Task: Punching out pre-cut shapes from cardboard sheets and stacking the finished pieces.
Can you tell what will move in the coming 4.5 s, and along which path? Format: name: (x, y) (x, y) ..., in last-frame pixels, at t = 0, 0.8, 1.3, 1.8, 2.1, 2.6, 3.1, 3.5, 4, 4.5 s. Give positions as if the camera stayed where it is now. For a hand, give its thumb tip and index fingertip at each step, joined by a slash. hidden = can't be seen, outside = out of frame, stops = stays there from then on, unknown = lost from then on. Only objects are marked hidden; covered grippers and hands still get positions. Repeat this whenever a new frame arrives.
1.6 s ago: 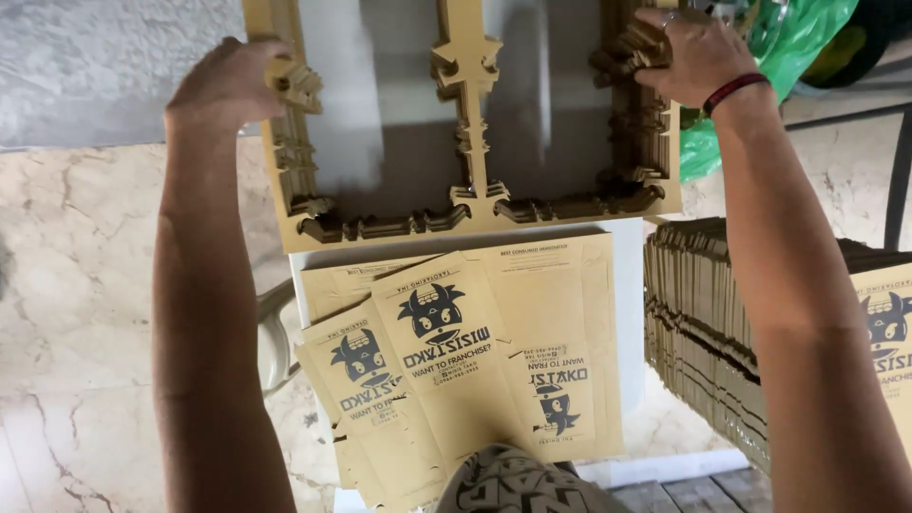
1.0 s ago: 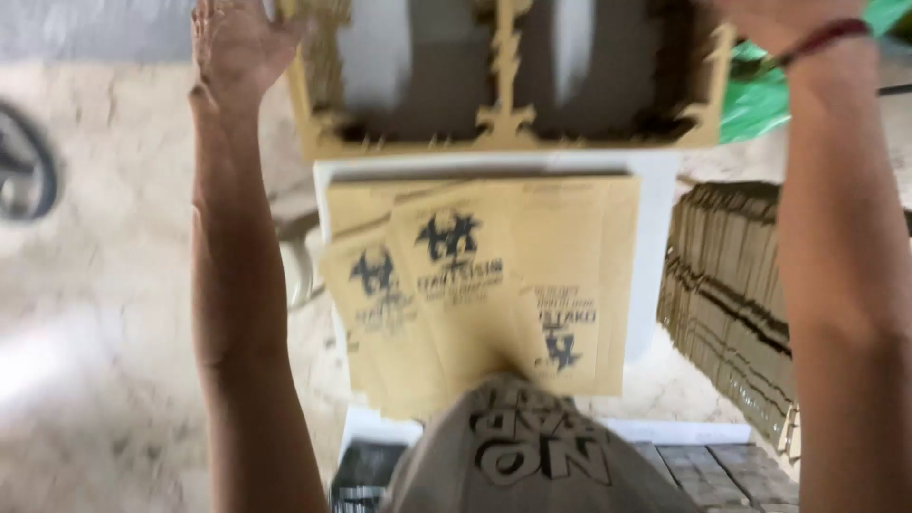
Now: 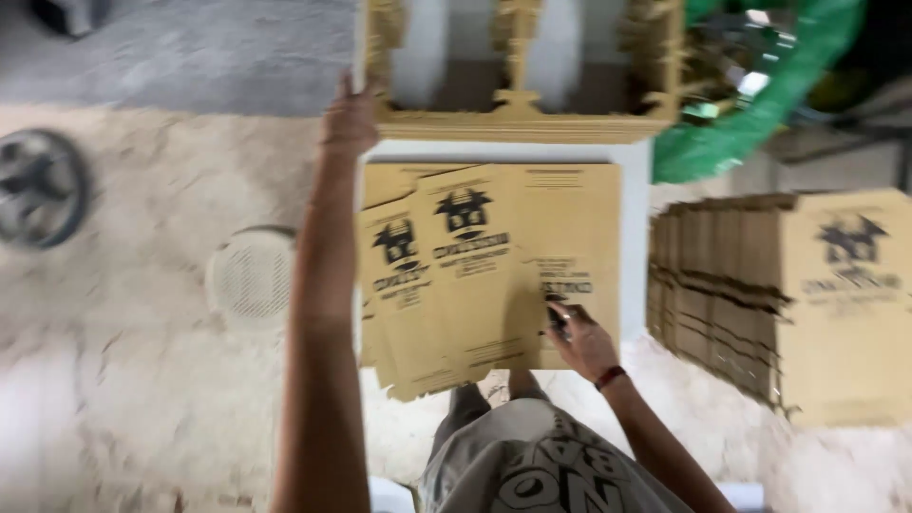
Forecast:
cardboard offcut frame: (520, 36) (500, 88) stops
bunch of printed cardboard box blanks: (449, 278) (449, 278) (421, 285) (406, 293) (387, 324) (621, 300) (869, 305) (886, 295) (863, 299) (842, 305)
pre-cut printed cardboard sheet: (542, 256) (542, 256) (542, 256) (542, 256) (542, 256) (542, 256) (542, 256) (542, 256) (542, 256) (492, 262)
left hand: (372, 119)/(378, 89) (381, 206)/(335, 144) (401, 335)/(357, 309) (375, 330)/(345, 298) (348, 354)/(345, 331) (550, 330)/(544, 295) (777, 334)/(746, 290) (794, 264)/(784, 252) (662, 301)/(663, 257) (362, 318)/(361, 312)
right hand: (554, 331)/(556, 304) (531, 273)/(546, 251) (466, 359)/(468, 324) (456, 339)/(472, 313) (452, 338)/(458, 318) (711, 320)/(700, 302) outside (896, 373)/(908, 359) (893, 398)/(893, 363) (628, 340)/(628, 334)

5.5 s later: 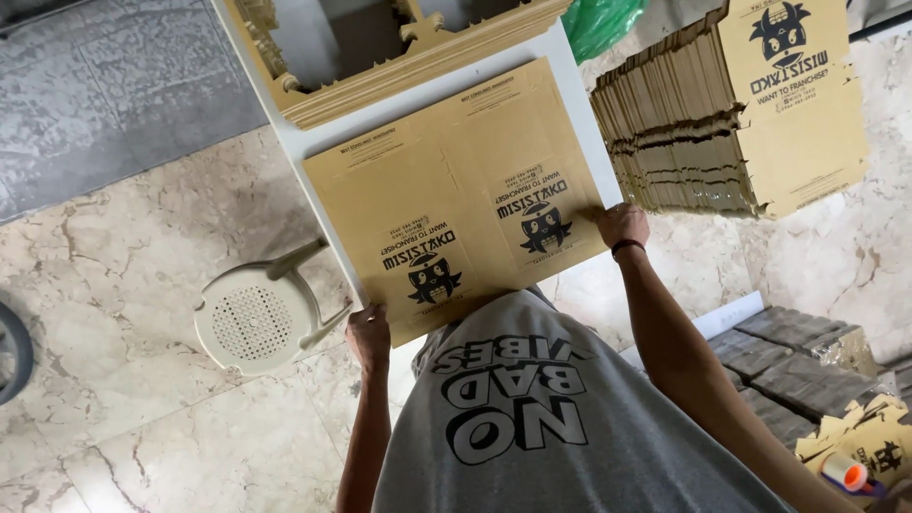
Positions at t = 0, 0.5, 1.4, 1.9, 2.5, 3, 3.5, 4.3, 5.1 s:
pre-cut printed cardboard sheet: (456, 200) (456, 204) (497, 213) (539, 239) (543, 215) (537, 203) (537, 202) (544, 208) (566, 195)
left hand: (383, 308)/(379, 308) (383, 308)/(377, 306) (387, 310)/(377, 305) (461, 315)/(420, 298) (568, 286)/(585, 227) (566, 280)/(586, 226) (557, 276)/(586, 227) (568, 265)/(595, 227) (586, 251)/(580, 185)
right hand: (589, 209)/(606, 222) (603, 211)/(603, 220) (598, 241)/(594, 239) (603, 275)/(602, 276) (578, 291)/(578, 288) (582, 287)/(585, 291) (588, 290)/(585, 294) (592, 287)/(590, 296) (604, 244)/(613, 253)

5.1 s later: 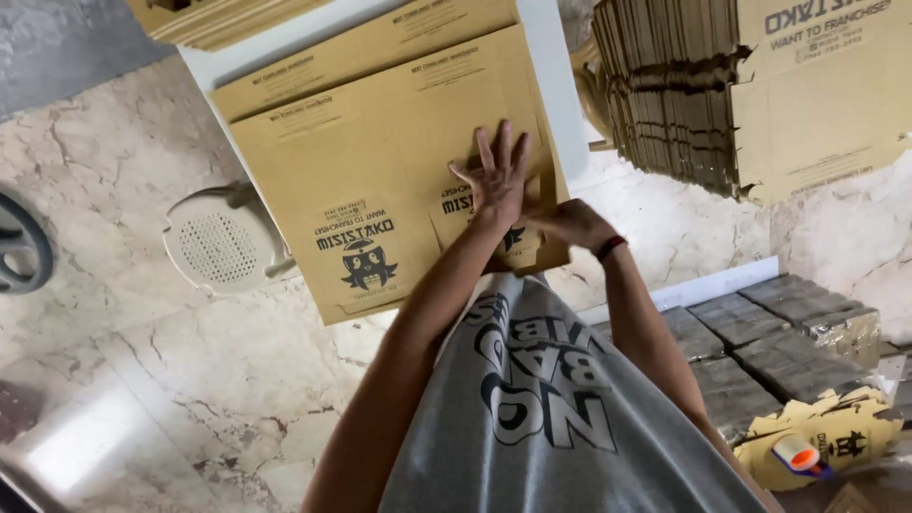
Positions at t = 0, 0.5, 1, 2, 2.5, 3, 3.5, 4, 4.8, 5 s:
pre-cut printed cardboard sheet: (399, 171) (405, 166) (407, 163) (399, 167) (395, 165) (402, 168) (413, 177) (408, 192) (405, 198) (409, 200)
left hand: (521, 209)/(524, 128) (537, 142)/(500, 69) (530, 147)/(498, 82) (505, 157)/(498, 89) (500, 156)/(515, 106) (515, 154)/(518, 102) (465, 179)/(466, 136) (394, 269)/(392, 217) (395, 261)/(398, 210) (404, 272)/(393, 207)
right hand: (531, 207)/(541, 219) (530, 167)/(527, 185) (535, 143)/(537, 180) (548, 127)/(543, 151) (514, 90)/(528, 108) (540, 154)/(560, 164) (581, 244)/(560, 254) (398, 290)/(416, 289) (391, 293)/(402, 295) (385, 291)/(397, 296)

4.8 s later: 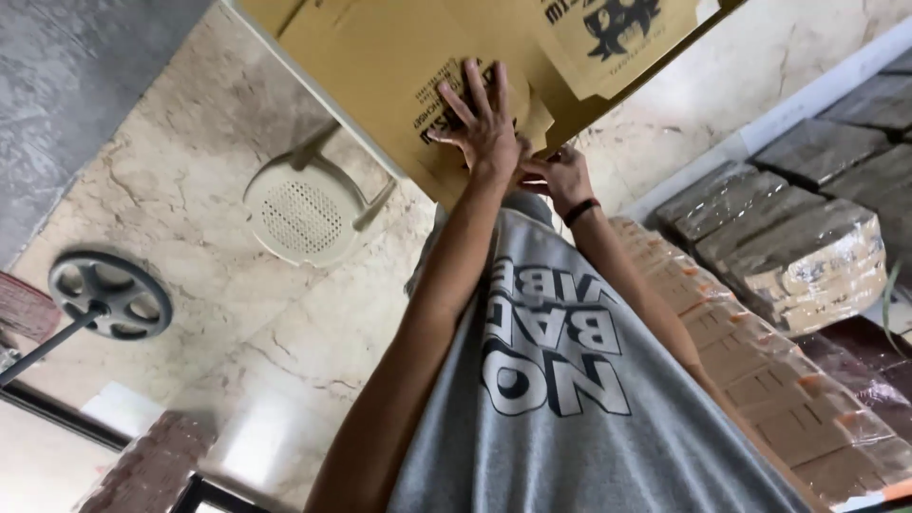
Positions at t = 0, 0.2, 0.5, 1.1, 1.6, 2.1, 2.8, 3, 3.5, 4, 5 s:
pre-cut printed cardboard sheet: (506, 50) (510, 54) (513, 65) (504, 69) (498, 31) outside outside (474, 5) (477, 8) (470, 4) (502, 14)
left hand: (508, 146)/(498, 73) (522, 154)/(490, 74) (513, 179)/(470, 90) (479, 180)/(432, 110) (443, 167)/(456, 178) (433, 155)/(456, 168) (401, 147)/(424, 156) (390, 147)/(415, 153) (392, 140)/(405, 149) (372, 140)/(393, 148) (371, 148)/(395, 146)
right hand: (524, 171)/(539, 168) (518, 171)/(527, 179) (479, 202)/(487, 220) (476, 206)/(464, 209) (468, 210)/(501, 216) (434, 151)/(458, 156) (393, 133)/(435, 144) (395, 130)/(434, 142) (398, 138)/(436, 146) (376, 128)/(422, 149) (428, 119)/(453, 114)

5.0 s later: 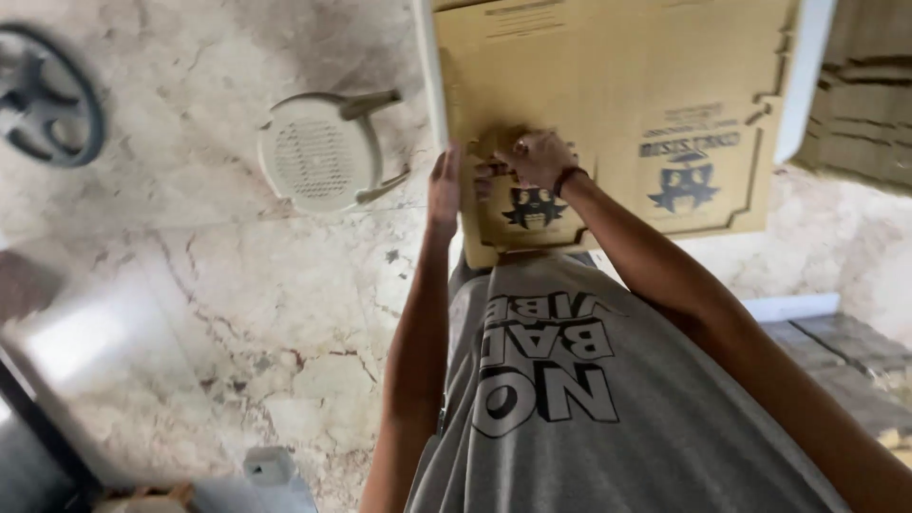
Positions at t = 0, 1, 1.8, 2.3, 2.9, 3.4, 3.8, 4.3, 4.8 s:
left hand: (451, 145)/(467, 155) (489, 175)/(461, 148) (579, 114)/(552, 39) (591, 129)/(550, 62) (587, 135)/(551, 63) (572, 140)/(552, 67) (559, 145)/(552, 68) (561, 133)/(553, 58) (606, 143)/(583, 140)
right hand: (506, 151)/(522, 159) (582, 202)/(621, 203) (602, 197)/(629, 204) (625, 140)/(596, 176) (613, 141)/(600, 164) (618, 141)/(605, 159) (619, 142)/(609, 160) (640, 135)/(625, 158) (605, 149)/(601, 177)

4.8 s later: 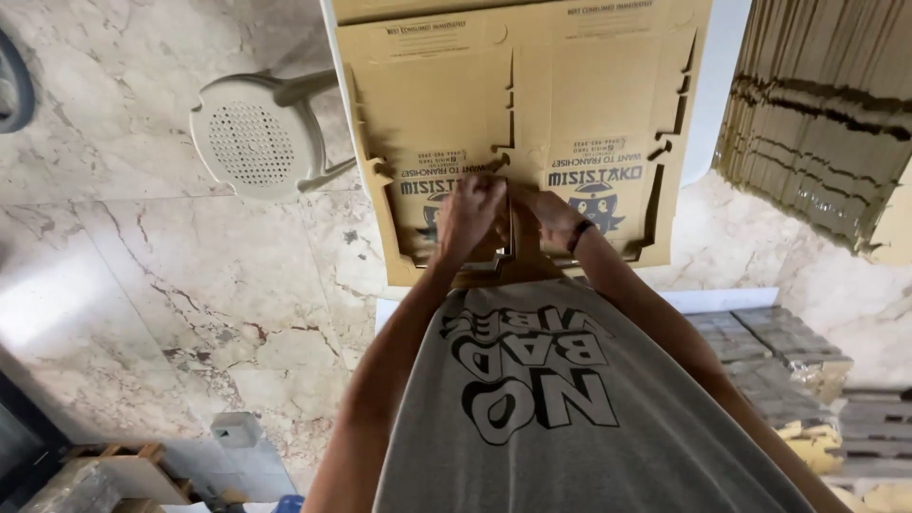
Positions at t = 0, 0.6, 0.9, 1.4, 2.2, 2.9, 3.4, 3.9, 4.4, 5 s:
pre-cut printed cardboard sheet: (520, 143) (524, 142) (524, 144) (523, 145) (528, 142) (532, 144) (519, 136) (518, 155) (589, 209) (530, 200)
left hand: (504, 178)/(488, 170) (535, 164)/(549, 178) (523, 167)/(537, 186) (544, 146)/(546, 169) (507, 151)/(519, 154) (516, 145)/(526, 169) (521, 259)/(497, 266) (557, 46)/outside (546, 142)/(553, 89) (444, 290)/(448, 262)
right hand: (508, 180)/(513, 201) (528, 155)/(563, 188) (527, 150)/(556, 181) (528, 162)/(559, 189) (524, 152)/(553, 183) (522, 137)/(541, 164) (641, 228)/(634, 258) (538, 248)/(519, 230) (607, 297)/(608, 293) (623, 144)/(689, 193)

